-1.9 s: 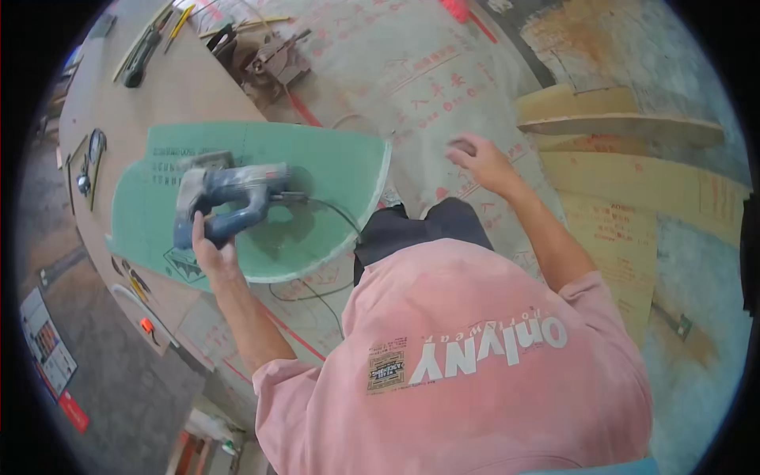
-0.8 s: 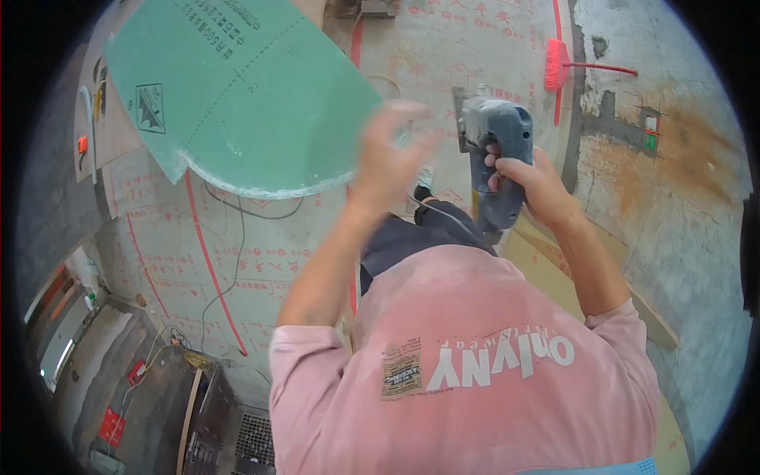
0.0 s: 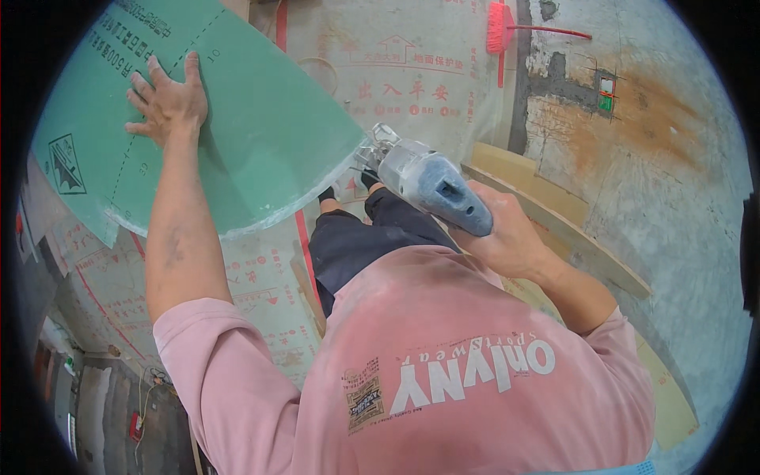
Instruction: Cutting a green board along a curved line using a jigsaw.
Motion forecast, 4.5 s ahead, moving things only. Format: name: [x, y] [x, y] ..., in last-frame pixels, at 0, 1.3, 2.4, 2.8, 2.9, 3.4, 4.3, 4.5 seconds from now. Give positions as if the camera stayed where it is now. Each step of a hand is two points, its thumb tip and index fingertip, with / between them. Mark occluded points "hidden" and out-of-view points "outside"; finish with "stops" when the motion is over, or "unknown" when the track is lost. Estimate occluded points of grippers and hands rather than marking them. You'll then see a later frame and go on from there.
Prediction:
right hand: [457, 232]/[446, 201] [447, 229]/[441, 207] [446, 226]/[442, 205] stops

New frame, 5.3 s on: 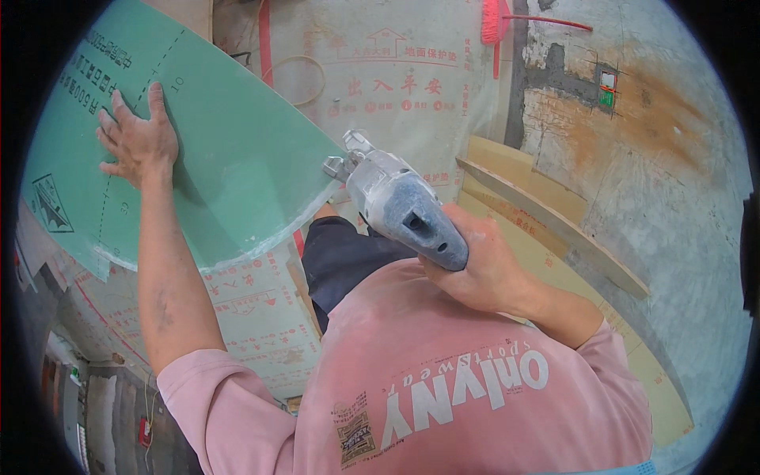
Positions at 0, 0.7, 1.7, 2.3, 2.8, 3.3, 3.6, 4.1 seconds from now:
blue and silver jigsaw: [394, 198] [393, 197] [469, 135] [442, 148] [426, 174] [406, 183] [403, 181] [400, 189]
right hand: [425, 257]/[423, 232] [424, 256]/[420, 229] [518, 186]/[511, 149] [496, 173]/[469, 144] [470, 213]/[454, 175] [444, 234]/[433, 192] [441, 234]/[431, 192] [437, 242]/[431, 207]

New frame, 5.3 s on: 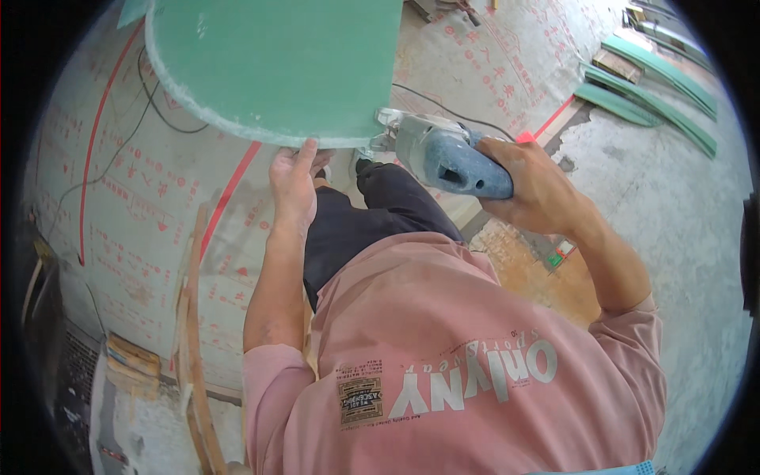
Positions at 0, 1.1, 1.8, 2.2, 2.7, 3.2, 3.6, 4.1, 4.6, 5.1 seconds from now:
blue and silver jigsaw: [439, 152] [440, 146] [436, 143] [436, 140] [438, 140] [437, 141] [433, 143] [428, 143] [423, 144] [418, 145]
right hand: [491, 198]/[478, 164] [498, 183]/[484, 150] [496, 175]/[482, 150] [494, 174]/[486, 150] [494, 170]/[489, 153] [494, 176]/[486, 152] [490, 177]/[482, 154] unknown

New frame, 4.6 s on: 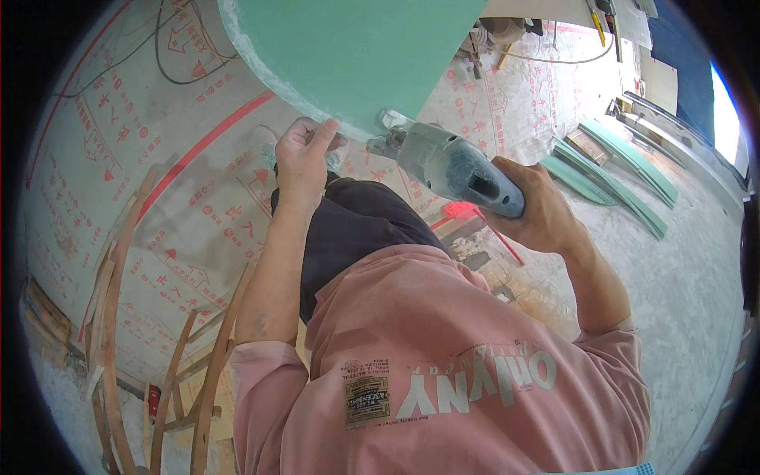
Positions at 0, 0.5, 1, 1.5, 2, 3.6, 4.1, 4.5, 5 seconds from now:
blue and silver jigsaw: [443, 163] [440, 162] [435, 160] [432, 160] [430, 161] [415, 154] stops
left hand: [332, 120]/[333, 129] [333, 121]/[334, 129] [334, 121]/[335, 132] [337, 123]/[336, 133] [334, 124]/[338, 138] [333, 142]/[342, 142] [385, 168]/[392, 151] [387, 165]/[395, 141] [394, 165]/[398, 139]
right hand: [488, 209]/[485, 183] [484, 209]/[482, 186] [485, 211]/[481, 183] [482, 212]/[480, 186] [481, 211]/[477, 183] [466, 210]/[463, 181] [463, 206]/[468, 184] [461, 210]/[466, 182] [459, 216]/[464, 185]

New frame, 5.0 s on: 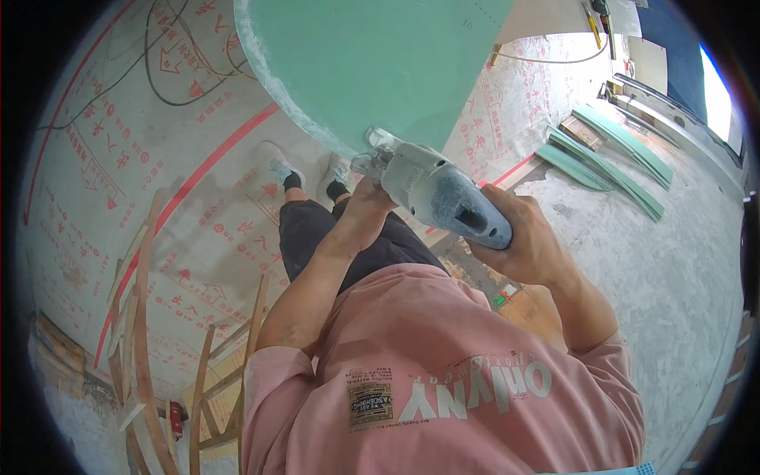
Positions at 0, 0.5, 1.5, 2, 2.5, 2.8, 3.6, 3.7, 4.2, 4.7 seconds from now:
blue and silver jigsaw: [430, 188] [430, 190] [425, 186] [432, 186] [438, 187] [442, 188] [441, 195] [440, 194] [421, 193] [415, 191]
left hand: [409, 192]/[410, 164] [406, 186]/[413, 167] [407, 192]/[411, 172] [410, 193]/[411, 168] [415, 196]/[419, 173] [418, 195]/[421, 173] [413, 189]/[420, 176] [414, 191]/[421, 176] [399, 190]/[406, 171] [392, 189]/[399, 174]
right hand: [474, 243]/[477, 216] [476, 245]/[473, 214] [473, 247]/[469, 216] [478, 248]/[476, 218] [481, 251]/[487, 226] [485, 252]/[489, 227] [482, 259]/[486, 230] [478, 265]/[482, 236] [461, 263]/[459, 221] [452, 265]/[453, 227]

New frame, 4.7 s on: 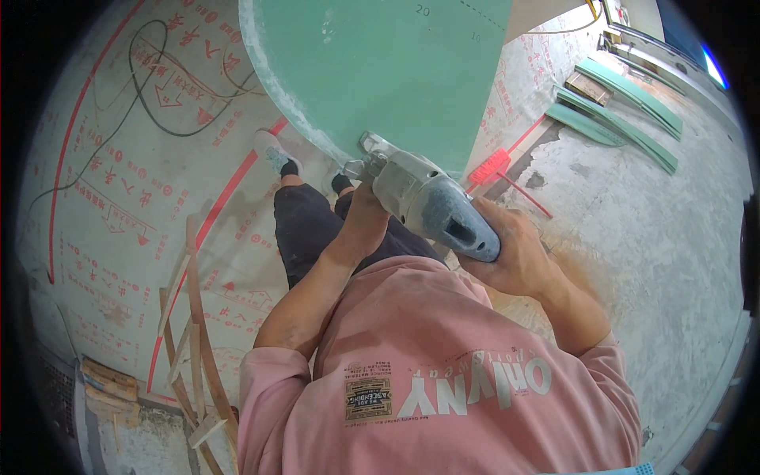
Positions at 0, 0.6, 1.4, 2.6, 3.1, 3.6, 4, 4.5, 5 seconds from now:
blue and silver jigsaw: [422, 197] [411, 196] [400, 192] [380, 192] [373, 190] [372, 189] [367, 188] [364, 185] [356, 180]
left hand: [405, 191]/[408, 176] [398, 195]/[402, 178] [390, 194]/[392, 172] [367, 191]/[375, 180] [363, 192]/[371, 185] [358, 189]/[370, 182] [355, 190]/[366, 184] [347, 189]/[359, 184] [341, 183]/[355, 174]
right hand: [462, 255]/[458, 223] [453, 254]/[453, 224] [442, 253]/[443, 227] [420, 255]/[424, 225] [410, 257]/[417, 228] [409, 262]/[415, 229] [404, 263]/[408, 226] [396, 259]/[407, 227] [390, 252]/[400, 220]

